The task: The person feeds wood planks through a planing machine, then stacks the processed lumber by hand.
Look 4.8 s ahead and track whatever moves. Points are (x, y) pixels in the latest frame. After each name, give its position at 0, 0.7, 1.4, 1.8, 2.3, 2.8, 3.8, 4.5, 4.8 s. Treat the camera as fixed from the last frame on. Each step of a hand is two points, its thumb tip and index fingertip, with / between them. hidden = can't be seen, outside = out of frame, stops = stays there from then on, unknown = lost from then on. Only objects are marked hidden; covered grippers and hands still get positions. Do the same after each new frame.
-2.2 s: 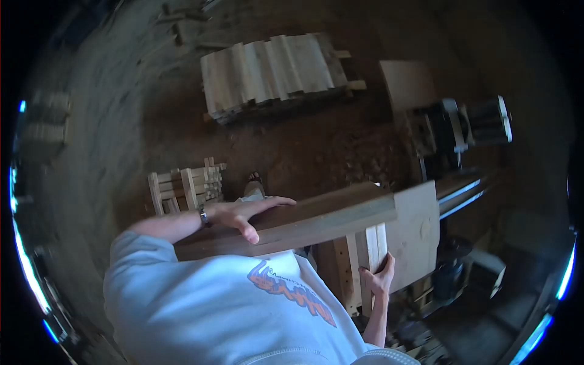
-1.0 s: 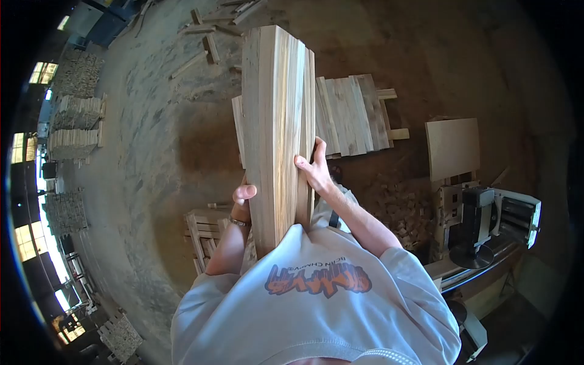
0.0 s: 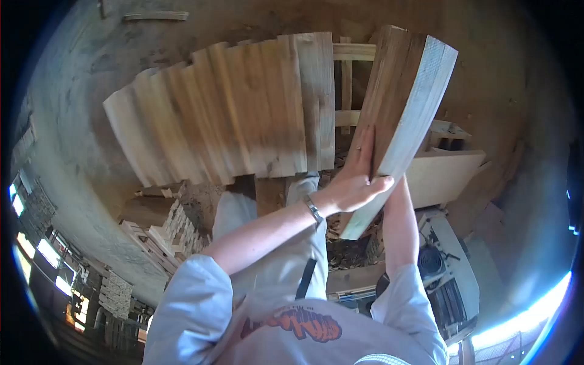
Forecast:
thick bundle of wooden planks: (401, 123) (349, 96) (280, 111) (280, 111) hidden hidden hidden hidden hidden
thin bundle of wooden planks: hidden hidden (326, 100) (230, 225) hidden hidden hidden hidden hidden
pale wooden plank: hidden hidden hidden hidden (199, 305) (199, 305) (199, 305) (228, 324) (246, 333)
yellowish wooden plank: hidden hidden hidden hidden (199, 314) (199, 314) (201, 306) (216, 354) outside
left hand: (391, 182)/(363, 127) (346, 136)/(347, 119) (244, 245)/(248, 233) (187, 275)/(188, 265) (183, 307)/(179, 302) (195, 322)/(196, 320) (202, 313)/(202, 314) (208, 358)/(216, 362) outside
right hand: (394, 127)/(368, 125) (354, 86)/(336, 88) (350, 117)/(354, 119) (192, 212)/(197, 201) (145, 251)/(149, 241) (145, 300)/(148, 295) (194, 297)/(198, 290) (209, 351)/(221, 347) outside/(249, 361)

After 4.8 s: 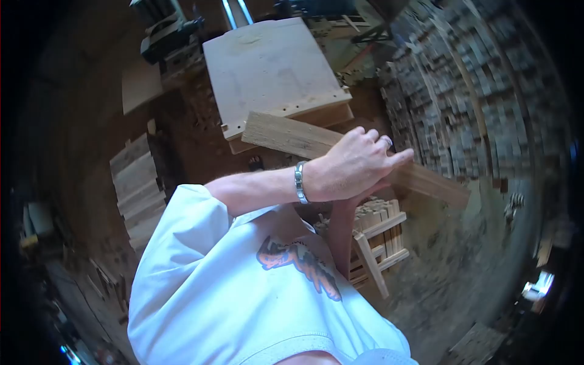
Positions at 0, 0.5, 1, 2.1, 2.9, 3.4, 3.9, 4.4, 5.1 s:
pale wooden plank: (351, 154) (278, 70) (283, 76) (281, 105) stops
gray-streaked wooden plank: hidden hidden (274, 71) (274, 71) (275, 90) stops
brown wooden plank: hidden hidden (268, 63) (268, 63) (268, 63) (268, 63) (268, 63) (268, 63) (271, 78)
yellowish wooden plank: (356, 157) (284, 56) (264, 53) stops
left hand: (383, 181)/(407, 153) (276, 44)/(292, 21) (276, 52)/(270, 40) (211, 129)/(219, 129) (214, 119)/(214, 120) (213, 113)/(213, 112) (214, 120)/(216, 122) (209, 90)/(212, 96) (211, 109)/(213, 110)
right hand: (405, 175)/(378, 131) (320, 71)/(299, 80) (294, 70)/(289, 82) (349, 83)/(341, 89) (340, 78)/(338, 78) (338, 77)/(340, 77) (339, 80)/(338, 85) (324, 49)/(326, 56) (331, 69)/(331, 71)

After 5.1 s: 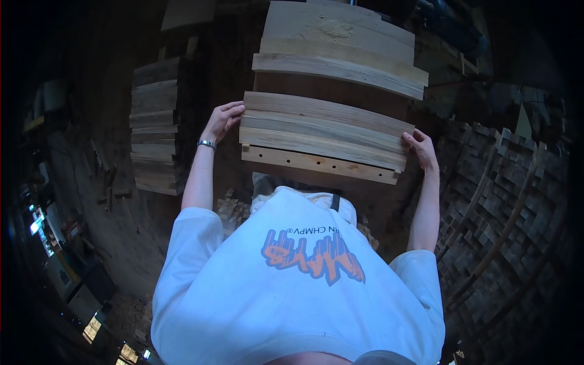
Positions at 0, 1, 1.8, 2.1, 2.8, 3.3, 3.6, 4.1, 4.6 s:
wooden sliding saw table: (332, 89) (332, 89) (332, 89) (332, 89) (332, 89) (332, 89) (332, 89) (336, 68) outside
pale wooden plank: (324, 141) (324, 141) (324, 141) (324, 141) (324, 141) (325, 144) (324, 149) (326, 130) (346, 32)
gray-streaked wooden plank: (325, 127) (325, 127) (325, 127) (325, 127) (325, 127) (325, 127) (325, 127) (331, 112) (348, 23)
brown wooden plank: (328, 109) (329, 110) (329, 110) (329, 110) (329, 110) (329, 110) (329, 110) (334, 96) (351, 10)
pinkish wooden plank: (339, 70) (333, 90) (332, 93) (332, 94) (332, 94) (332, 94) (332, 94) (336, 81) outside
yellowish wooden plank: (344, 56) (344, 56) (344, 56) (338, 55) (335, 77) (336, 77) (336, 77) (338, 64) outside
left hand: (242, 106)/(246, 103) (247, 80)/(250, 82) (249, 71)/(256, 78) (254, 49)/(256, 54) (247, 72)/(251, 73) (237, 121)/(244, 117) (253, 123)/(248, 113) (353, 75)/(349, 56) outside
right hand: (404, 134)/(403, 129) (413, 112)/(411, 109) (419, 98)/(408, 107) (417, 80)/(416, 81) (413, 106)/(408, 104) (407, 138)/(401, 134) (361, 146)/(387, 135) (319, 133)/(332, 122) (334, 29)/(348, 20)

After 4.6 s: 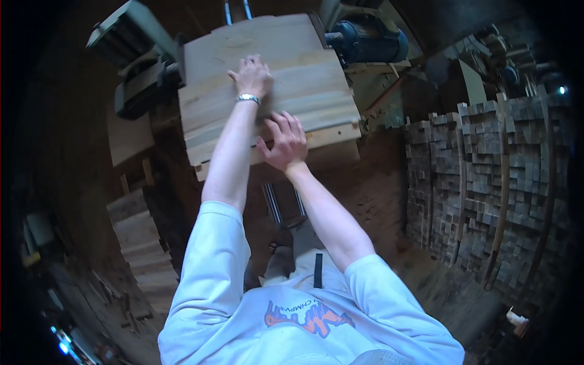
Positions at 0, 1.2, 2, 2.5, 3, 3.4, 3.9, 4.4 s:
wooden sliding saw table: (260, 84) (253, 30) (252, 46) (271, 133) (280, 190) stops
pale wooden plank: (274, 130) (265, 54) (261, 71) (289, 194) (304, 256) (304, 256) (320, 249) hidden
gray-streaked wooden plank: (271, 115) (263, 45) (259, 61) (284, 179) (300, 245) (300, 245) (315, 238) hidden
brown wooden plank: (267, 99) (261, 36) (257, 50) (279, 161) (295, 227) (288, 217) (259, 263) (167, 351)
pinkish wooden plank: (264, 86) (259, 26) (255, 38) (273, 146) (289, 213) (281, 206) (264, 268) (161, 351)
yellowish wooden plank: (260, 72) (255, 17) (252, 28) (268, 128) (285, 189) (275, 192) (273, 268) (157, 342)
left hand: (265, 66)/(257, 58) (247, 7)/(241, 5) (252, 19)/(245, 17) (282, 123)/(274, 112) (314, 215)/(308, 190) (293, 227)/(291, 182) (267, 287)/(262, 229) outside/(152, 337)
right hand: (261, 138)/(269, 120) (237, 55)/(252, 35) (237, 75)/(257, 48) (272, 206)/(290, 174) (355, 178)/(374, 173) (318, 225)/(331, 199) (318, 260)/(302, 231) (181, 285)/(180, 268)

